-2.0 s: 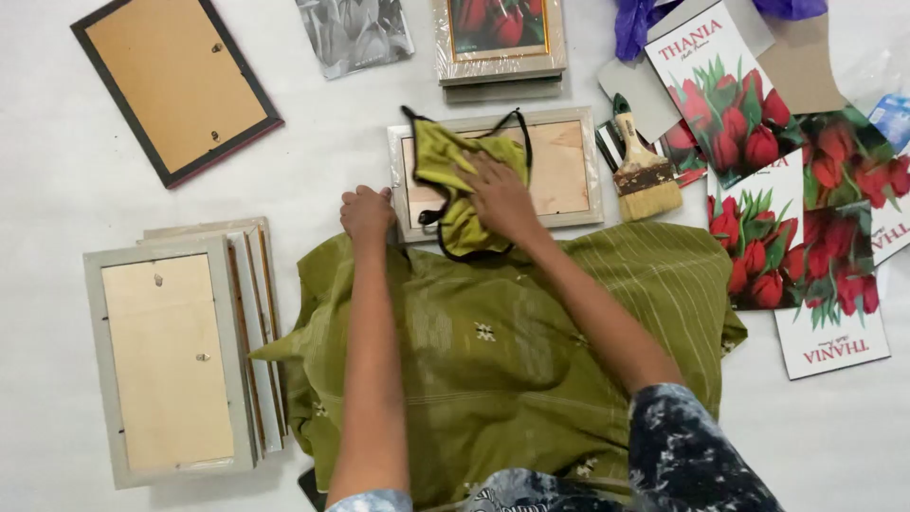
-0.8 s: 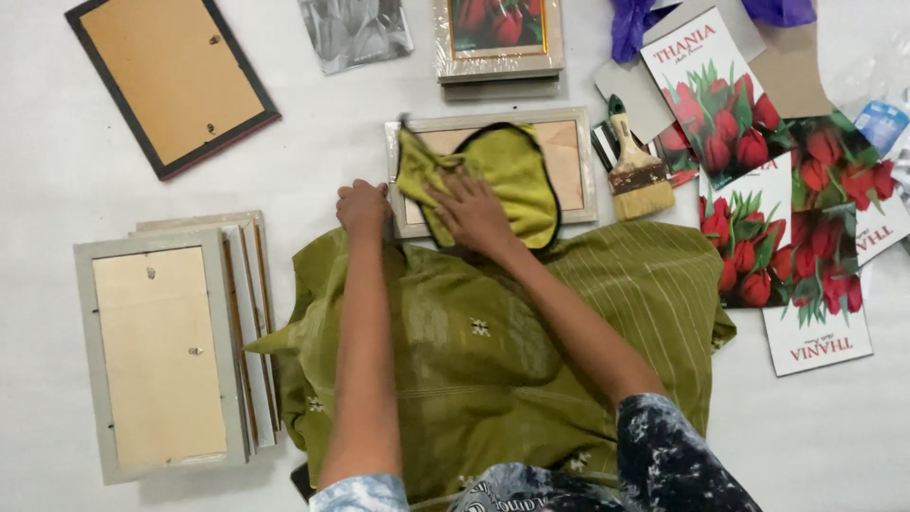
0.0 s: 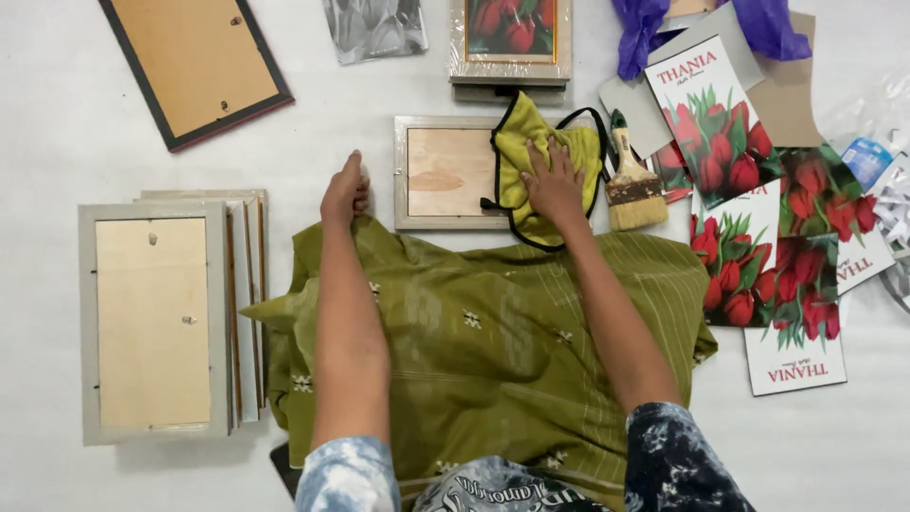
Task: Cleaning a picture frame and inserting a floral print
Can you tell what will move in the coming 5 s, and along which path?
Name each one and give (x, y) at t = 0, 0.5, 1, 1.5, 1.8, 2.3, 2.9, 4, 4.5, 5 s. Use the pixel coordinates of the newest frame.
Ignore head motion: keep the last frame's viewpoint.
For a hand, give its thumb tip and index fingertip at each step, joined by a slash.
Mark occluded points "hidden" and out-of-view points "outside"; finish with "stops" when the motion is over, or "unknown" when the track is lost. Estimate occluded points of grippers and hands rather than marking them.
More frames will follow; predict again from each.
yellow-green cloth with black trim: (546, 171) (546, 174) (542, 172) (509, 190) (474, 185) (443, 154) (443, 165) (511, 186) (565, 166) (586, 179)
left hand: (355, 151)/(362, 185) (334, 158)/(354, 189) (331, 160)/(360, 187) (335, 153)/(362, 182) (339, 152)/(365, 181) (337, 152)/(365, 179) (337, 148)/(369, 177) (349, 153)/(377, 180) stops
right hand: (525, 172)/(529, 141) (524, 176)/(528, 146) (520, 177)/(522, 145) (507, 205)/(497, 189) (467, 210)/(444, 193) (426, 162)/(409, 140) (419, 183)/(422, 146) (502, 186)/(499, 154) (565, 151)/(592, 132) (579, 186)/(581, 152)

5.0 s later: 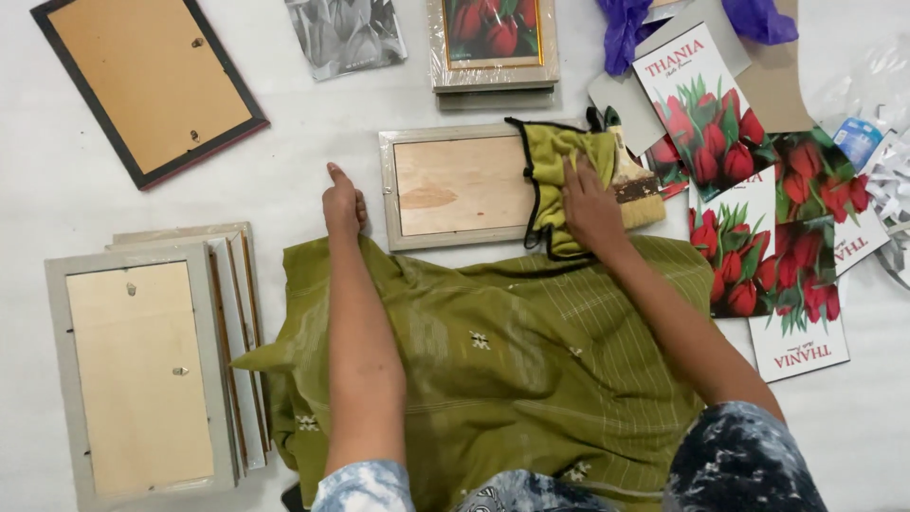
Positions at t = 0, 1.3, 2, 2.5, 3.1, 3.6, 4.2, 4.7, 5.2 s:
yellow-green cloth with black trim: (572, 182) (495, 153) (401, 148) (424, 234) (517, 199) (512, 232) (475, 244) (542, 188) (500, 148)
right hand: (565, 189)/(565, 155) (494, 157)/(495, 133) (393, 153)/(380, 132) (390, 263)/(381, 254) (517, 219)/(512, 204) (503, 244)/(497, 224) (450, 262)/(445, 255) (575, 158)/(571, 145) (477, 147)/(469, 140)

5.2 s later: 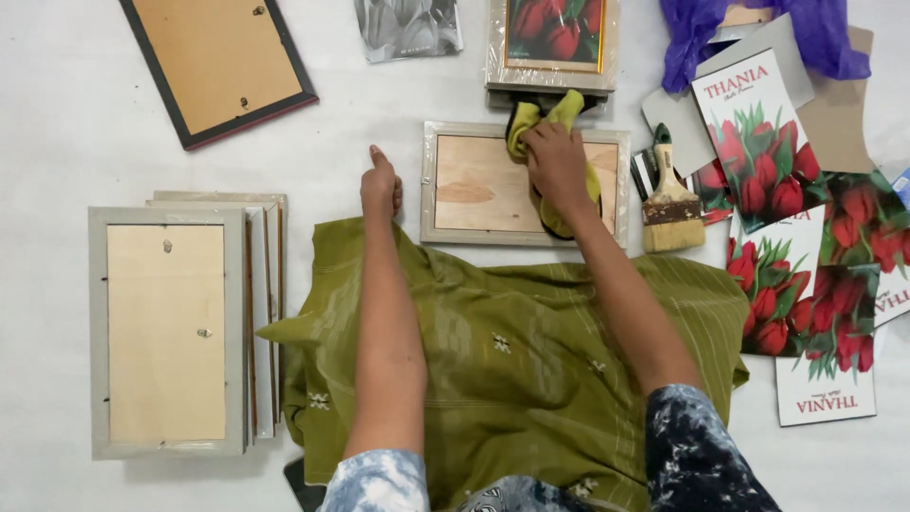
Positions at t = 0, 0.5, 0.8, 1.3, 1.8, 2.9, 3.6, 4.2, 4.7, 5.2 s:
yellow-green cloth with black trim: (552, 154) (498, 154) (465, 149) (583, 188) (471, 180) (570, 183) (517, 178) (459, 166) (571, 184) (541, 179)
right hand: (528, 149)/(522, 141) (464, 150)/(455, 136) (442, 164)/(424, 143) (560, 182)/(570, 163) (460, 187)/(447, 164) (561, 178)/(564, 157) (544, 194)/(531, 151) (467, 192)/(460, 166) (555, 198)/(567, 167) (556, 203)/(538, 174)

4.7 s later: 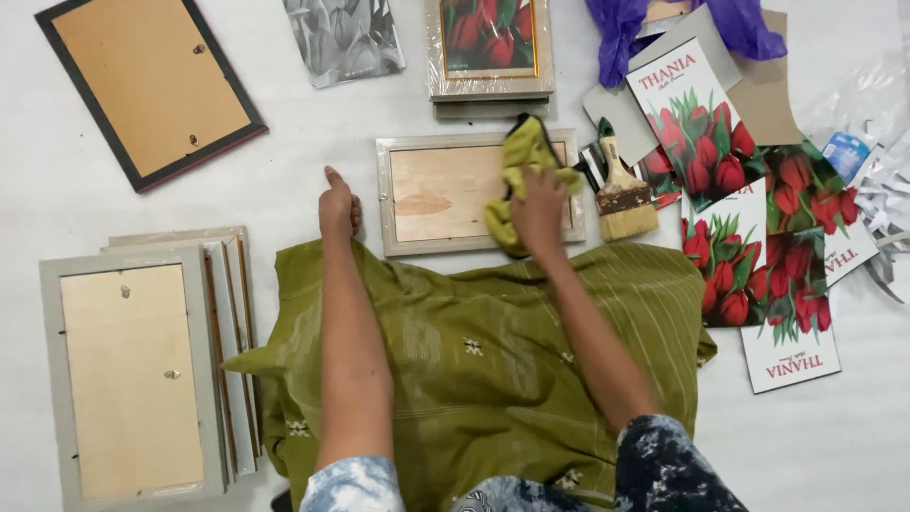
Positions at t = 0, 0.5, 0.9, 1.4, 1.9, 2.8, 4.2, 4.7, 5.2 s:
yellow-green cloth with black trim: (528, 181) (499, 180) (501, 189) (522, 178) (554, 177) (483, 197) (613, 113) (588, 71) (588, 71)
left hand: (323, 173)/(353, 201) (317, 171)/(350, 199) (314, 172)/(346, 199) (315, 170)/(348, 197) (314, 172)/(348, 201) (312, 170)/(345, 198) stops
right hand: (514, 197)/(521, 165) (517, 201)/(494, 175) (503, 216)/(485, 189) (510, 205)/(506, 167) (561, 205)/(543, 169) (497, 223)/(479, 197) (611, 136)/(623, 98) (590, 158)/(593, 153) (546, 170)/(561, 167)

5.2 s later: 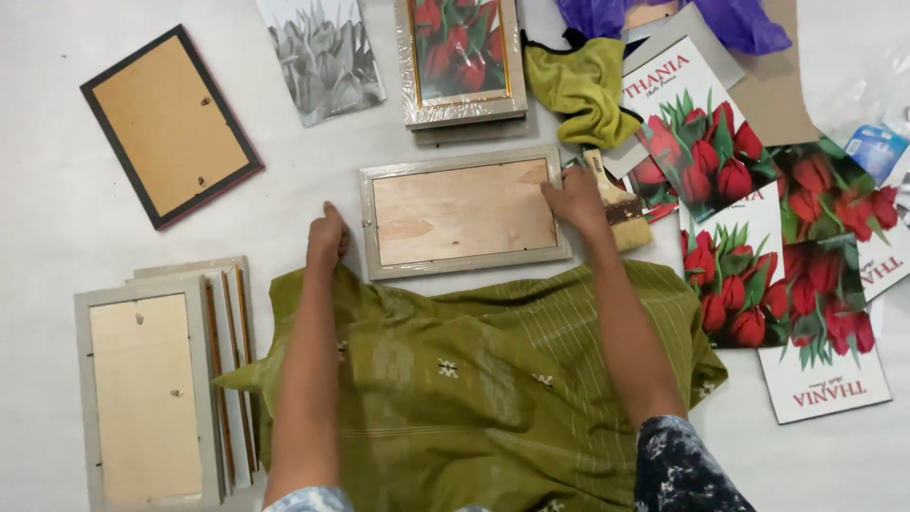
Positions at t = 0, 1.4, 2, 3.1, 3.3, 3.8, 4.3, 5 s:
plastic-wrapped black picture frame with tulip print: (465, 212) (457, 169) (461, 202) (457, 191) (455, 188) (450, 161) stops
left hand: (325, 207)/(344, 231) (346, 183)/(336, 167) (367, 193)/(359, 205) (355, 195)/(366, 202) (347, 193)/(356, 204) (315, 188)/(328, 181) (311, 182)/(329, 185) (312, 181)/(330, 176)
right hand: (542, 187)/(562, 180) (557, 164)/(567, 153) (567, 185)/(571, 173) (544, 175)/(558, 171) (538, 169)/(550, 167) (561, 150)/(557, 139) stops

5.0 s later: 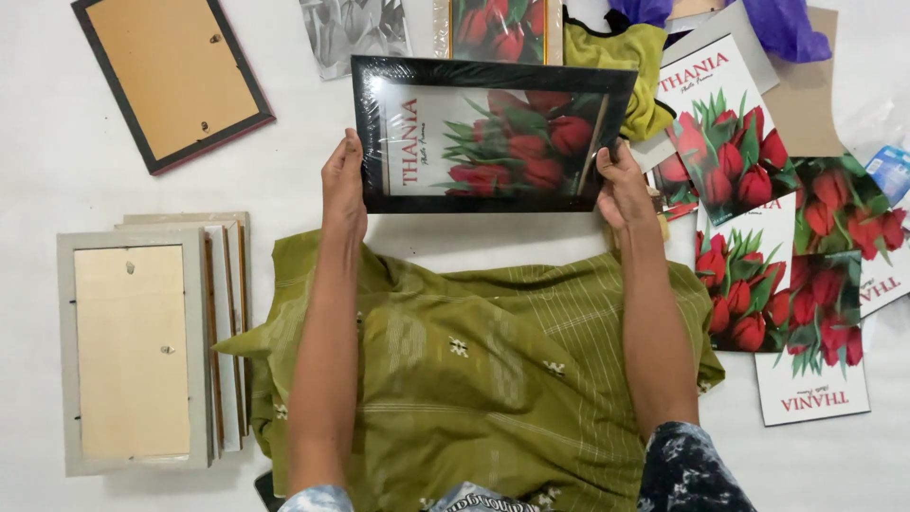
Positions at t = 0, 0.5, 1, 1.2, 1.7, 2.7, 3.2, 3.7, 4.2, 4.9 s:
plastic-wrapped black picture frame with tulip print: (488, 137) (486, 139) (488, 144) (490, 165) (490, 178) (489, 179) (492, 181) stops
wide wooden paintbrush: (648, 195) (648, 195) (648, 195) (648, 195) (648, 195) (648, 195) (648, 195) (648, 195) (648, 195) (595, 194)
left hand: (348, 134)/(367, 132) (345, 131)/(365, 132) (351, 134)/(370, 136) (367, 153)/(379, 160) (381, 166)/(389, 178) (403, 182)/(386, 181) (385, 196)/(371, 169) (398, 208)/(379, 170) (393, 203)/(376, 169) (388, 193)/(370, 158)
right hand: (605, 146)/(604, 135) (596, 148)/(590, 143) (597, 147)/(594, 136) (581, 159)/(581, 154) (574, 168)/(581, 166) (567, 177)/(592, 171) (588, 181)/(607, 179) (800, 196)/(812, 195) (682, 174)/(686, 170) (587, 210)/(592, 188)

